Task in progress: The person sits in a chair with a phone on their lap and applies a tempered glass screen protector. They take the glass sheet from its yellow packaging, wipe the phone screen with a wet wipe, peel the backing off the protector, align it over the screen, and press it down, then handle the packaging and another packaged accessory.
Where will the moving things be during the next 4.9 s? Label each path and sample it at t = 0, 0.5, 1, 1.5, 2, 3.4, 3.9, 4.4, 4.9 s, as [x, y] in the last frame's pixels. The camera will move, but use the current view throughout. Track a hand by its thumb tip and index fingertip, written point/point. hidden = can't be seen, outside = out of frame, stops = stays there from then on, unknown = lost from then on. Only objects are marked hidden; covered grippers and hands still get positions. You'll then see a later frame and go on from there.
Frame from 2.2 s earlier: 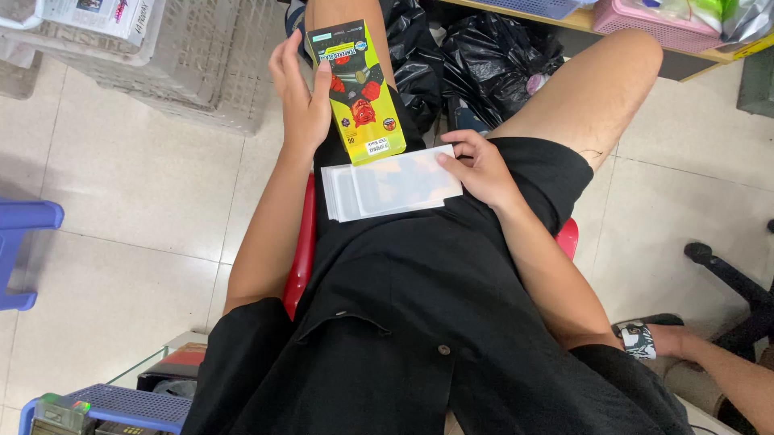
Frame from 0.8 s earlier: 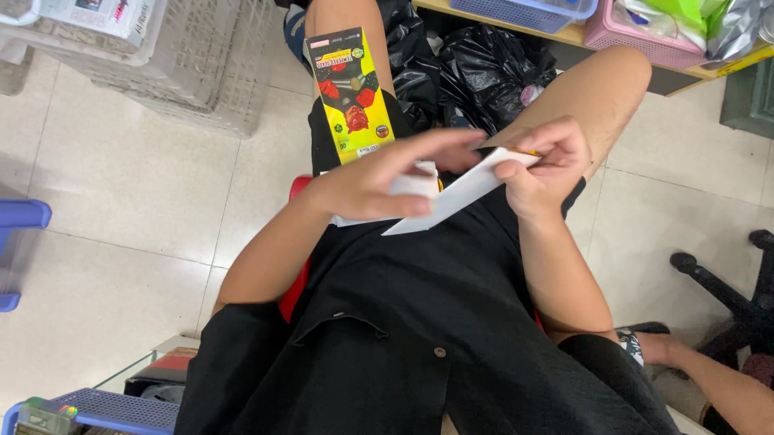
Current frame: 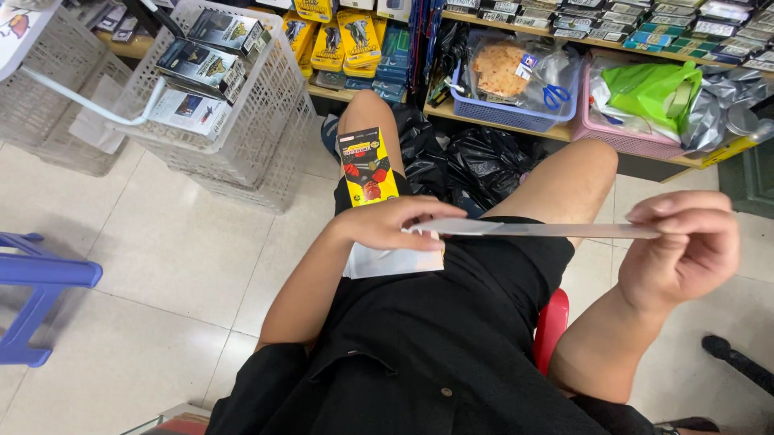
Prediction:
glass protector with yellow tiger backing: [544, 230] [496, 277] [440, 208] [423, 176] [435, 181] [462, 213] [493, 253] [501, 247] [628, 222]
translucent white sleeve: [455, 226] [479, 253] [401, 201] [395, 144] [403, 157] [442, 183] [482, 237] [463, 243] [449, 211]
left hand: [436, 249]/[465, 215] [473, 293]/[519, 253] [396, 223]/[467, 187] [384, 168]/[447, 148] [393, 184]/[440, 181] [425, 208]/[472, 221] [467, 253]/[494, 267] [462, 247]/[465, 236] [432, 219]/[435, 206]
right hand: [672, 228]/[670, 220] [546, 228]/[544, 226] [532, 260]/[543, 175] [404, 309]/[391, 257] [410, 311]/[391, 247] [495, 282]/[444, 205] [568, 192]/[547, 164] [512, 250]/[506, 229] [700, 226]/[739, 206]

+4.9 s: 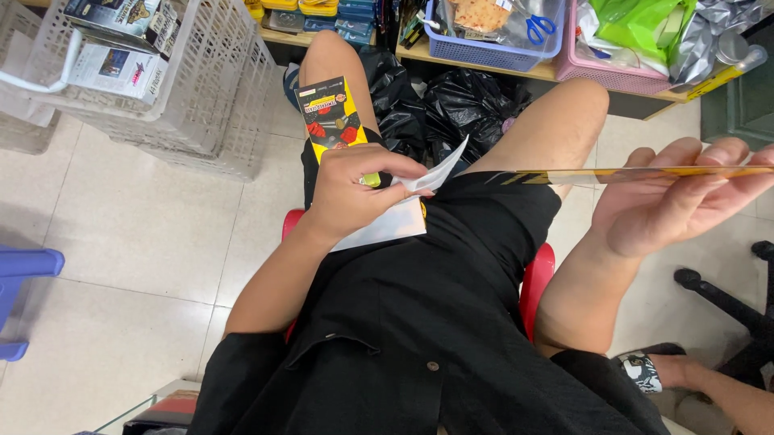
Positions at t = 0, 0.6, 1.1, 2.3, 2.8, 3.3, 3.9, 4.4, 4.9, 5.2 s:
yellow-green screen protector box: [335, 126] [335, 126] [335, 126] [335, 126] [341, 128] [343, 125] [350, 143] [351, 171] [353, 165] [345, 161]
glass protector with yellow tiger backing: [629, 175] [576, 171] [569, 165] [425, 182] [464, 154] [459, 162] [433, 192] [411, 190] [391, 189] [379, 188]
translucent white sleeve: [433, 174] [420, 195] [421, 190] [418, 182] [459, 154] [454, 163] [428, 193] [373, 200] [379, 192] [376, 189]
left hand: [415, 184]/[418, 169] [425, 209]/[423, 195] [411, 189]/[417, 177] [420, 184]/[411, 167] [359, 184]/[366, 151] [345, 188]/[365, 139] [342, 159]/[346, 135] [353, 145]/[357, 133] [319, 155]/[352, 151] [335, 159]/[325, 150]
right hand: [709, 177]/[753, 152] [632, 166]/[672, 152] [630, 158]/[667, 145] [447, 191]/[448, 165] [485, 154]/[492, 146] [478, 161]/[486, 152] [444, 191]/[444, 183] [406, 183]/[387, 184] [402, 186]/[390, 175] [405, 180]/[394, 173]

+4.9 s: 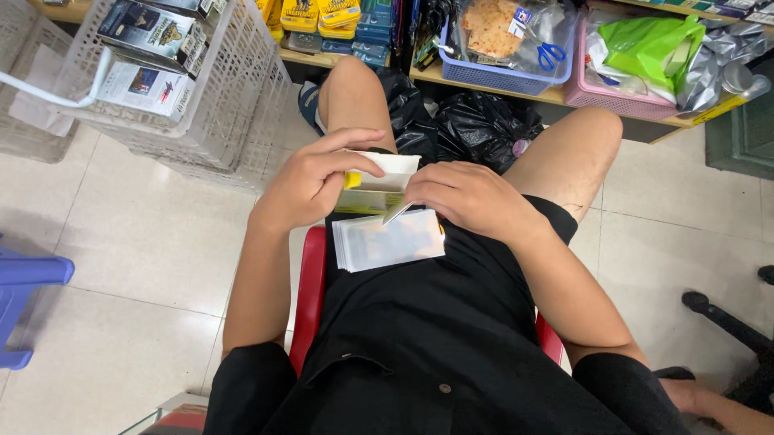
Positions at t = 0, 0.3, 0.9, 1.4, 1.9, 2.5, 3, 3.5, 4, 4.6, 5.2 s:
yellow-green screen protector box: [375, 185] [364, 181] [363, 190] [367, 195] [336, 152] [346, 163] [364, 157] [371, 169] stops
glass protector with yellow tiger backing: [409, 208] [397, 207] [411, 153] [390, 161] hidden hidden hidden hidden hidden hidden hidden
translucent white sleeve: [398, 210] [394, 208] [409, 154] [387, 162] hidden hidden hidden hidden hidden hidden hidden
glass protector with yellow tiger backing: hidden hidden hidden hidden [386, 241] [419, 218] [416, 217] [425, 211] [475, 259] [483, 260] [513, 278]
translucent white sleeve: hidden hidden hidden hidden [384, 241] [417, 218] [413, 218] [423, 211] [471, 260] [475, 265] [479, 257]
left hand: [339, 174]/[373, 171] [354, 177]/[344, 169] [368, 183]/[337, 169] [377, 188]/[344, 171] [340, 146]/[307, 109] [382, 137]/[385, 128] [395, 128]/[394, 121] [404, 157]/[406, 125] [458, 298]/[509, 250] [474, 291]/[514, 241] [482, 261]/[519, 239]
right hand: [420, 205]/[409, 194] [423, 199]/[412, 192] [466, 144]/[486, 136] [408, 155]/[407, 128] [425, 221]/[426, 190] [447, 210]/[457, 181] [454, 198]/[456, 177] [470, 194]/[478, 177] [507, 213]/[513, 205] [553, 213]/[554, 212] [562, 207]/[551, 205]

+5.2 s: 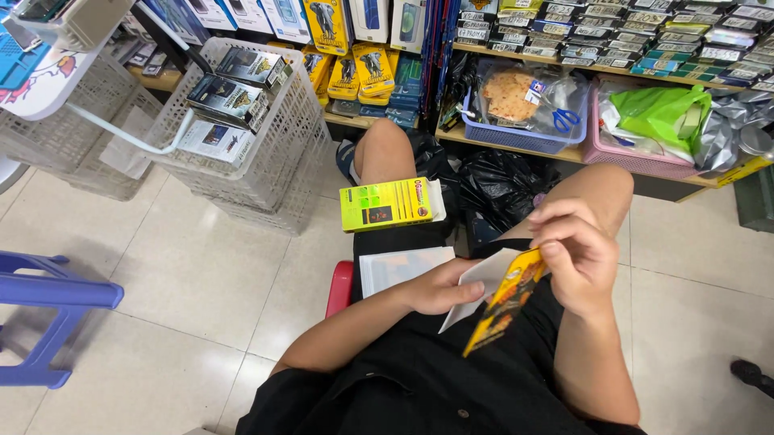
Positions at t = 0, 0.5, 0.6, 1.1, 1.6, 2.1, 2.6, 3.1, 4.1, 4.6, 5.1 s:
glass protector with yellow tiger backing: [505, 298] [480, 282] [460, 258] [422, 227] [419, 227] [419, 224] [426, 232] [444, 249] [510, 238] [541, 238] [543, 231]
translucent white sleeve: [479, 285] [460, 265] [436, 242] [464, 204] [463, 207] [463, 207] [473, 209] [419, 312] [446, 251] [437, 254] [446, 256]
left hand: [482, 289]/[519, 275] [455, 290]/[505, 259] [438, 268]/[488, 238] [387, 209]/[435, 199] [384, 211]/[426, 205] [383, 212]/[429, 203] [395, 215]/[435, 206] [414, 224]/[460, 233] [449, 263]/[458, 255] [446, 249]/[452, 242] [450, 257]/[449, 246]
right hand: [548, 241]/[541, 240] [513, 236]/[507, 235] [517, 248]/[514, 208] [403, 322]/[389, 290] [399, 329]/[381, 290] [399, 336]/[381, 284] [426, 316]/[399, 259] [480, 269]/[439, 218] [541, 221]/[554, 190] [599, 219]/[616, 212] [614, 228]/[636, 221]

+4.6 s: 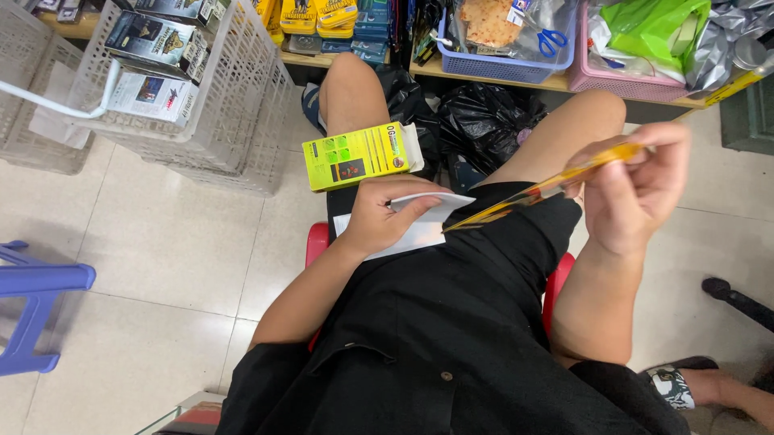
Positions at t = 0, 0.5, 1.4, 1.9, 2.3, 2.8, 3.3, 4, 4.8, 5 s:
yellow-green screen protector box: [360, 156] [360, 156] [360, 156] [359, 157] [372, 153] [376, 155] [392, 165] [368, 173] stops
glass protector with yellow tiger backing: [544, 188] [548, 181] [433, 208] [505, 173] [512, 144] [480, 170] [425, 167] hidden hidden hidden
translucent white sleeve: [426, 210] [435, 212] [429, 209] [503, 175] [510, 144] [478, 170] [422, 163] hidden hidden hidden
glass protector with yellow tiger backing: hidden hidden hidden [399, 228] [399, 228] [399, 228] [399, 228] [424, 207] [452, 199] [450, 229]
translucent white sleeve: hidden hidden hidden [397, 228] [397, 228] [397, 228] [397, 228] [421, 207] [447, 201] [446, 231]
left hand: [436, 202]/[442, 194] [440, 211]/[440, 198] [438, 206]/[434, 194] [406, 180]/[406, 124] [402, 182]/[406, 121] [412, 184]/[402, 120] [418, 198]/[416, 133] [417, 185]/[406, 149] [442, 210]/[448, 170] [446, 246]/[478, 214]
right hand: [611, 161]/[631, 151] [629, 173]/[655, 161] [459, 209]/[465, 189] [517, 160]/[530, 156] [550, 150]/[577, 158] [520, 181]/[554, 184] [472, 160]/[473, 149] [445, 204]/[439, 183] [469, 189]/[481, 173] [469, 215]/[475, 204]

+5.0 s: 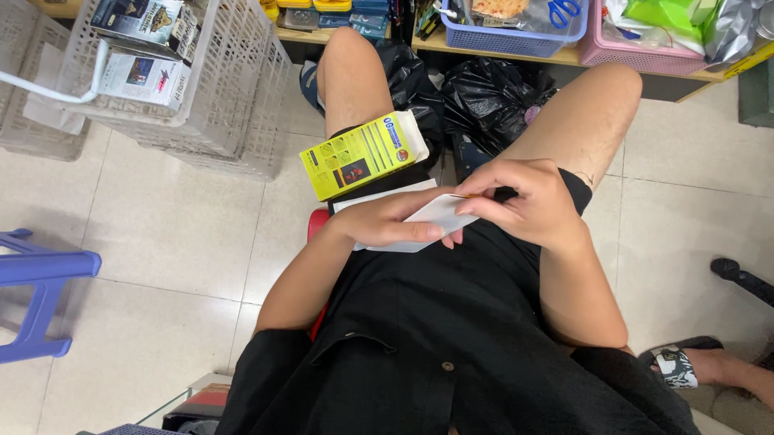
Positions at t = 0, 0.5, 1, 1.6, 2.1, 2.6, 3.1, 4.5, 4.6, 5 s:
glass protector with yellow tiger backing: [443, 215] [495, 183] [476, 233] [456, 203] [393, 157] [411, 167] [421, 173] [486, 208] [489, 206] [570, 167]
translucent white sleeve: [438, 217] [439, 209] [443, 226] [414, 199] [345, 143] [368, 144] [381, 153] [442, 204] [435, 212] [443, 197]
left hand: [439, 232]/[474, 199] [441, 226]/[472, 203] [443, 233]/[492, 204] [412, 220]/[476, 191] [338, 146]/[407, 116] [363, 156]/[420, 147] [374, 164]/[429, 163] [451, 212]/[466, 194] [444, 204]/[452, 190] [435, 198]/[430, 184]
right hand: [463, 200]/[470, 188] [553, 145]/[550, 151] [516, 173]/[508, 178] [510, 163]/[497, 137] [400, 318]/[365, 252] [414, 293]/[375, 225] [448, 241]/[397, 178] [492, 195]/[485, 167] [492, 197]/[482, 171] [651, 161]/[693, 134]

